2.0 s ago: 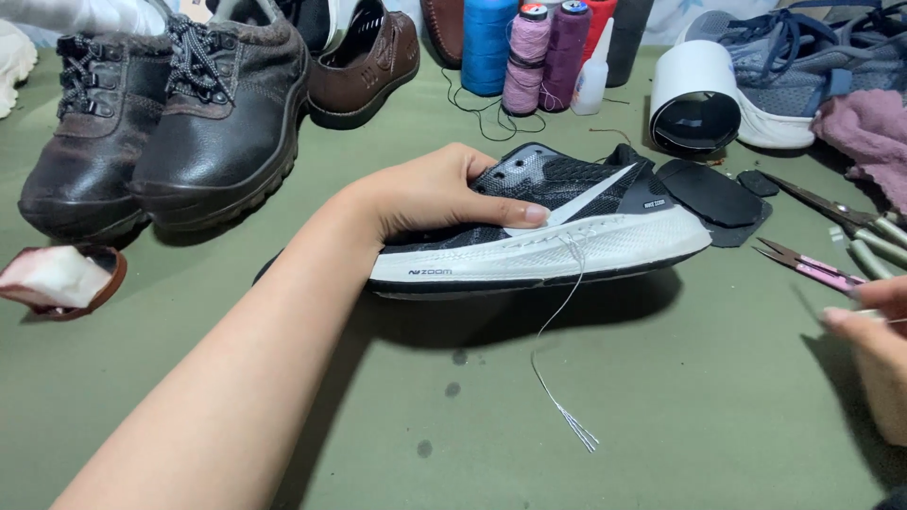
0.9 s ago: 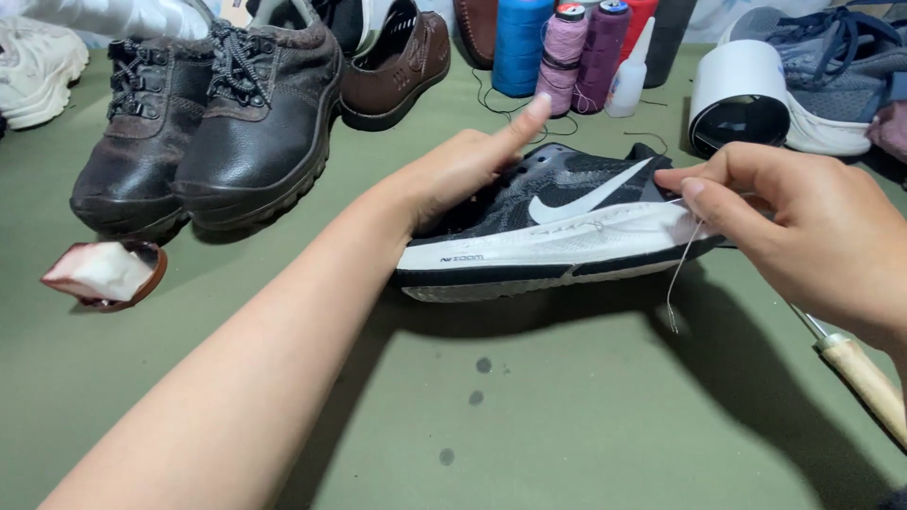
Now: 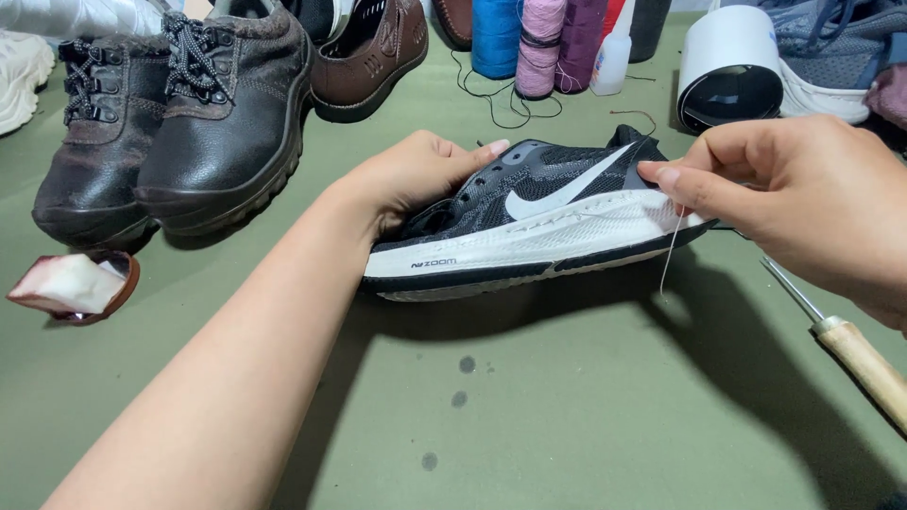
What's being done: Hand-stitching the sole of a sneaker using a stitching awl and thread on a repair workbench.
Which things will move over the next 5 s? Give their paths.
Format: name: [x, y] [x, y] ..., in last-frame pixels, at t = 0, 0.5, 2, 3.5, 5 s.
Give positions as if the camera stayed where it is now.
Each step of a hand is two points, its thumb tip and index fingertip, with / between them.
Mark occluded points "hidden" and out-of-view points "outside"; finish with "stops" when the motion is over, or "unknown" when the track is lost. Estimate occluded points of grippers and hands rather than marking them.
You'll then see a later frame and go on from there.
black sneaker with white sole: [522, 220] [526, 217] [524, 215] [532, 214] [534, 272]
white stitching thread: [672, 238] [680, 239] [680, 256] [658, 261] [658, 261]
left hand: [511, 145]/[464, 190] [492, 179]/[437, 170] [495, 268]/[440, 187] [458, 275]/[443, 213] [474, 353]/[459, 315]
right hand: [667, 172]/[678, 224] [658, 196]/[681, 243] [674, 202]/[676, 235] [658, 329]/[724, 241] [658, 326]/[700, 288]

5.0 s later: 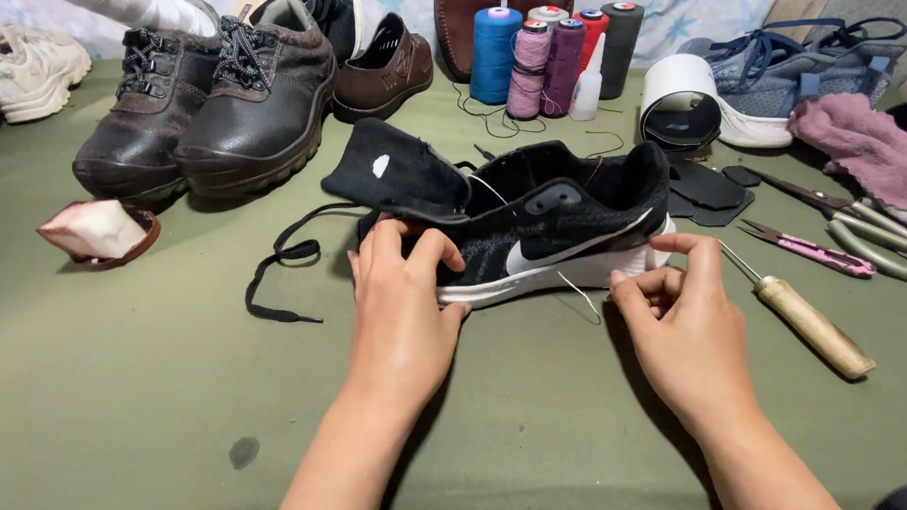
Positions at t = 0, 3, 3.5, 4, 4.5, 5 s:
black sneaker with white sole: [517, 234] [439, 182] [463, 180] [581, 283] [572, 301] [576, 303]
white stitching thread: [578, 293] hidden hidden [576, 134] [572, 174] [561, 172]
left hand: [463, 309]/[453, 266] [443, 168]/[444, 130] [459, 147]/[462, 130] [493, 190]/[498, 176] [492, 336]/[512, 273] [517, 277]/[526, 255]

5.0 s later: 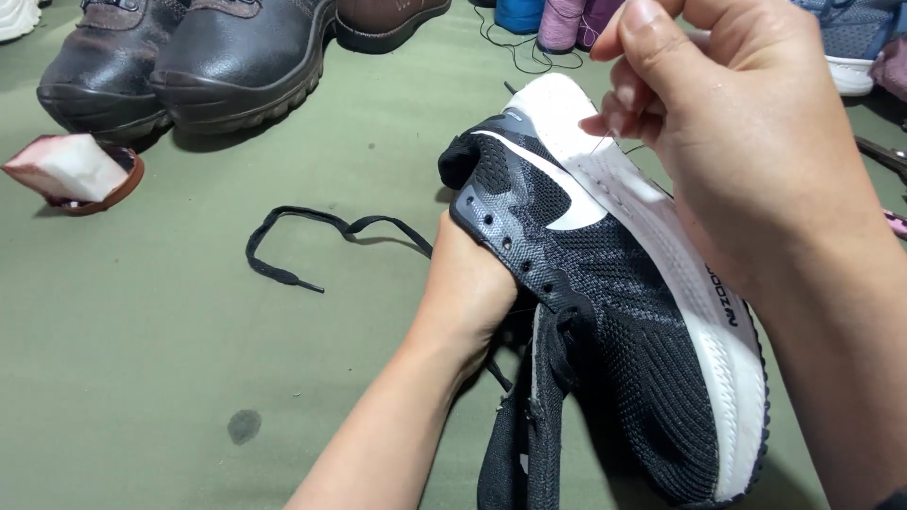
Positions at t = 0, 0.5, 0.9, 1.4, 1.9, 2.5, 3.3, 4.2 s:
black sneaker with white sole: [612, 283] [616, 279] [617, 279] [611, 279] [606, 278] [609, 276] [596, 276] [630, 269]
white stitching thread: [621, 125] [609, 98] [587, 91] [604, 71] [603, 71] [600, 63] [581, 90] [586, 61]
left hand: [544, 249]/[556, 223] [493, 231]/[500, 219] [472, 236]/[478, 227] [466, 243]/[471, 236] [466, 252]/[469, 249] [467, 255]/[469, 255] [468, 250]/[468, 253] [441, 266]/[439, 273]
right hand: [623, 5]/[606, 53] outside/[597, 51] [603, 1]/[561, 27] outside/[599, 12] outside [634, 15]/[598, 10] [631, 80]/[645, 18] [569, 5]/[580, 3]

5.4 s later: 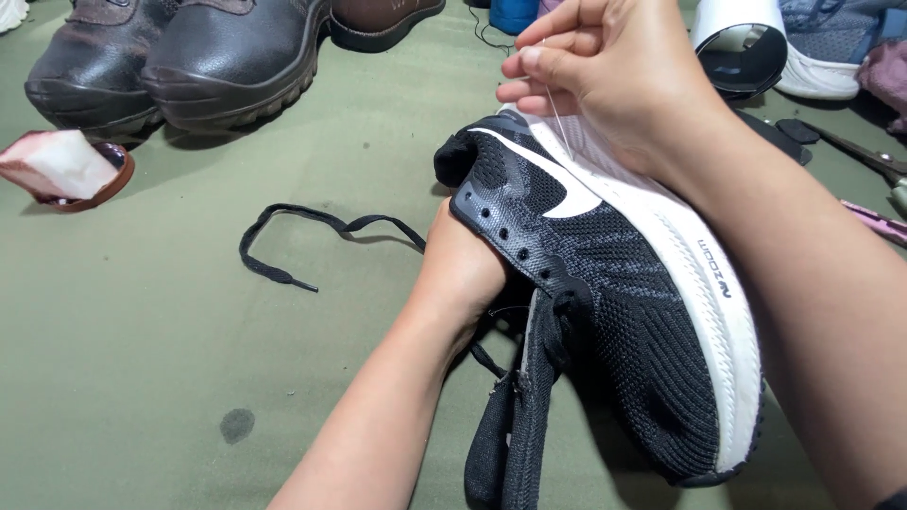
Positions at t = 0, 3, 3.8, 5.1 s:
black sneaker with white sole: [609, 276] [519, 123] [511, 134] [511, 132]
wooden-handled stitching awl: hidden [697, 205] [666, 211] [624, 143]
white stitching thread: [554, 111] [534, 252] stops
left hand: [499, 215]/[491, 236] [552, 76]/[518, 69] [573, 109]/[505, 88] [574, 107]/[519, 89]
right hand: [516, 50]/[522, 46] [674, 200]/[670, 168] [655, 201]/[644, 172] [646, 125]/[639, 151]

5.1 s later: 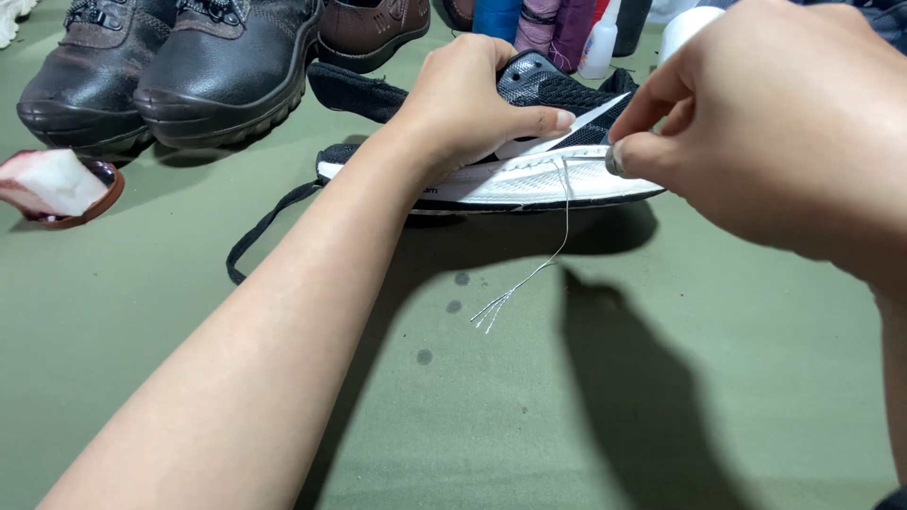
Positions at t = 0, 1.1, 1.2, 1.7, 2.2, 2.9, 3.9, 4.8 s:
black sneaker with white sole: [510, 149] [505, 179] [510, 181] [507, 188] [504, 195] [492, 193] [510, 185] [519, 194]
wooden-handled stitching awl: [618, 160] [606, 288] [608, 292] [630, 278] [617, 275] [626, 235] [634, 239] [649, 269]
left hand: [569, 126]/[518, 109] [522, 238]/[556, 214] [528, 242]/[549, 237] [514, 275]/[520, 221] [517, 252]/[547, 217] [497, 263]/[535, 211] [511, 279]/[546, 206] [481, 277]/[558, 229]
right hand: [638, 144]/[632, 168] [591, 291]/[597, 260] [585, 295]/[590, 268] [602, 291]/[601, 256] [608, 278]/[591, 253] [632, 246]/[607, 229] [636, 257]/[611, 226] [651, 255]/[618, 259]

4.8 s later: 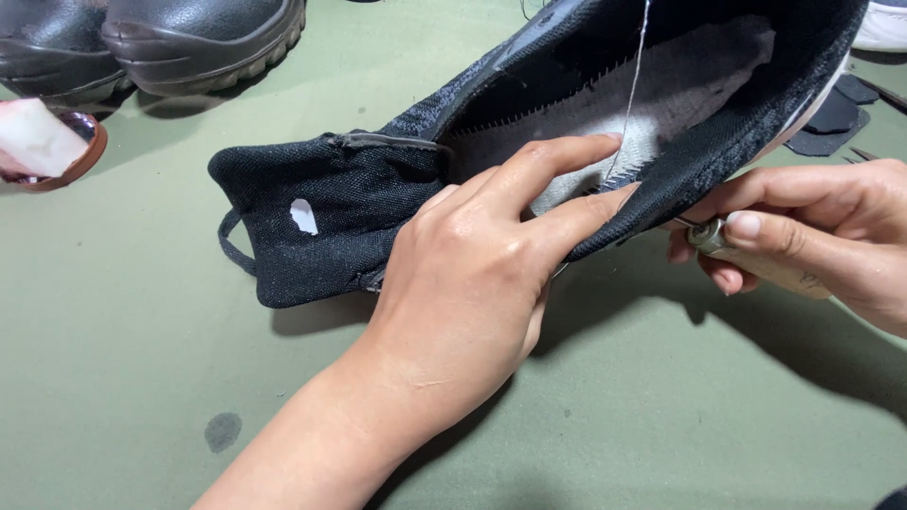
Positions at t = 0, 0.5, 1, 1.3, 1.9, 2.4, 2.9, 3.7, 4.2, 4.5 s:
black sneaker with white sole: [574, 149] [587, 163] [577, 160] [574, 163] [584, 157] [586, 82] [572, 83] [553, 54] [594, 95] [607, 90]
wooden-handled stitching awl: [726, 244] [719, 263] [707, 249] [700, 254] [711, 282] [659, 197] [649, 210] [831, 170] [842, 137] [839, 136]
white stitching thread: [631, 99] [631, 99] [635, 120] [644, 129] [642, 123] [583, 240] stops
left hand: [520, 255]/[626, 196] [546, 260]/[637, 207] [531, 250]/[625, 199] [544, 246]/[637, 196] [618, 209]/[613, 207] [577, 126]/[577, 87] [583, 121]/[592, 75] [600, 50]/[566, 12] [632, 76]/[594, 22] [643, 78]/[568, 27]
right hand: [731, 226]/[683, 230] [710, 283]/[690, 245] [706, 262]/[682, 232] [692, 270]/[681, 234] [669, 282]/[685, 244] [635, 215]/[651, 186] [624, 223]/[647, 211] [789, 172]/[810, 139] [816, 155]/[820, 110] [802, 152]/[804, 118]

